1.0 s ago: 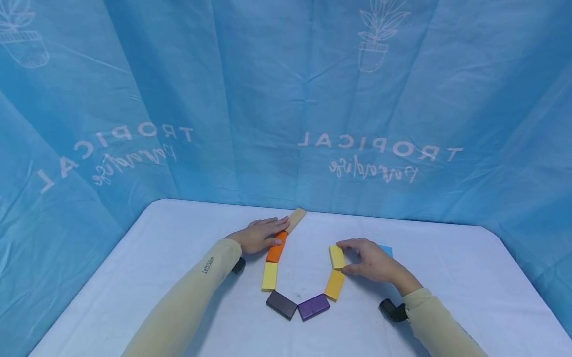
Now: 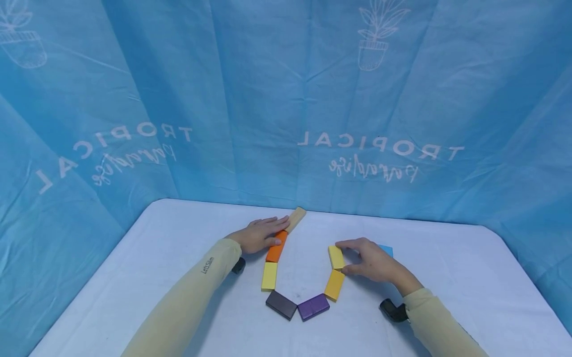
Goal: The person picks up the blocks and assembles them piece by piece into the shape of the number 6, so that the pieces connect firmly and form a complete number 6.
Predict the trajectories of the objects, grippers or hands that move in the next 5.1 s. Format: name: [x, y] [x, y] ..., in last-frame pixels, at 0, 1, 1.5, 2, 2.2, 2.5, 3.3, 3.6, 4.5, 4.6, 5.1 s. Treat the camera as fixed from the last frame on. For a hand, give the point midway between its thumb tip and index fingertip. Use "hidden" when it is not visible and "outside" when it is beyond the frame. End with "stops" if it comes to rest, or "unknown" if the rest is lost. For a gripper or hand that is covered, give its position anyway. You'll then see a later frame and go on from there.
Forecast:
right hand: [331, 257] [332, 256] [344, 251] [356, 246] [361, 245] [368, 244] [376, 250] stops

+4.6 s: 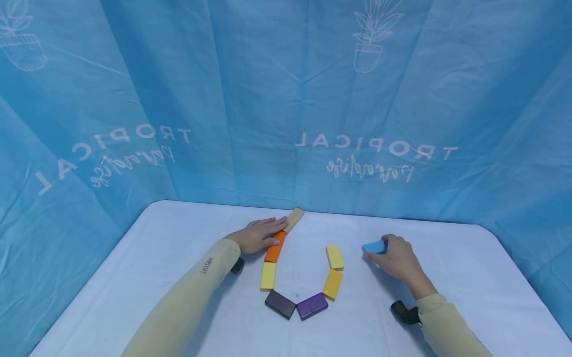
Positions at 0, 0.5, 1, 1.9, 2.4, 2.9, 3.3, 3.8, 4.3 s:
light blue block: [374, 248] [375, 248] [372, 248] [364, 246] [358, 246] [350, 244] [341, 244] [329, 245] [317, 248]
right hand: [368, 247] [369, 249] [367, 248] [358, 248] [351, 247] [344, 243] [334, 244] [323, 245] [310, 249]

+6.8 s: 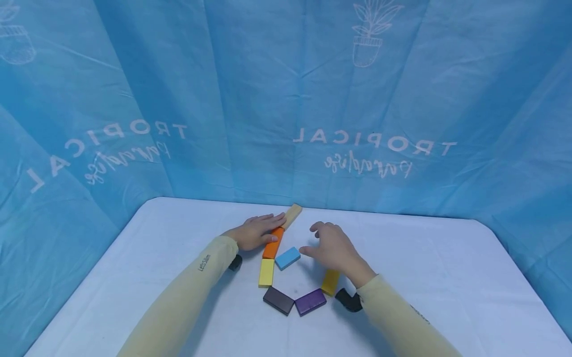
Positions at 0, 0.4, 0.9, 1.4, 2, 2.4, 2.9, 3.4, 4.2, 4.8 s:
light yellow block: [333, 253] [333, 253] [333, 253] [333, 252] [333, 251] [333, 250] [328, 248] [325, 245] [321, 257] [320, 254]
right hand: [300, 240] [318, 236] [324, 245] [324, 249] [325, 249] [325, 249] [321, 246] [317, 245] [313, 247] [312, 257]

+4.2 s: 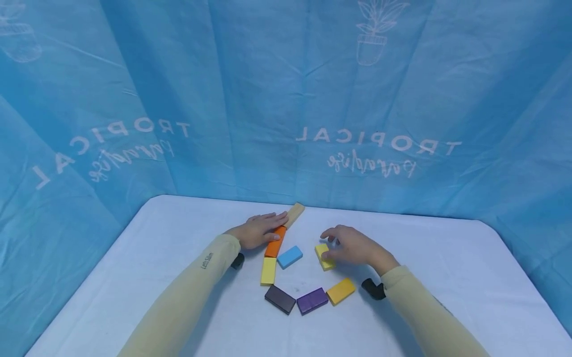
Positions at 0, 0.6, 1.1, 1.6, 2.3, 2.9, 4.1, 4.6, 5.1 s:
golden yellow block: [341, 291] [341, 291] [341, 291] [341, 291] [341, 291] [343, 289] [337, 282] [333, 280] [332, 279]
right hand: [316, 246] [314, 256] [307, 258] [307, 259] [311, 257] [328, 277] [327, 283] [324, 281] [323, 279]

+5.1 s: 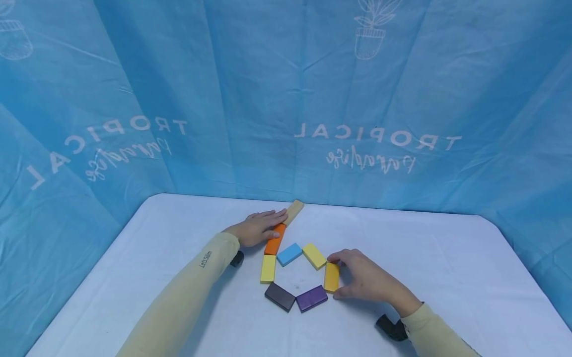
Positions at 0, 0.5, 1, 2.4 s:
right hand: [322, 276] [313, 257] [311, 257] [324, 275]

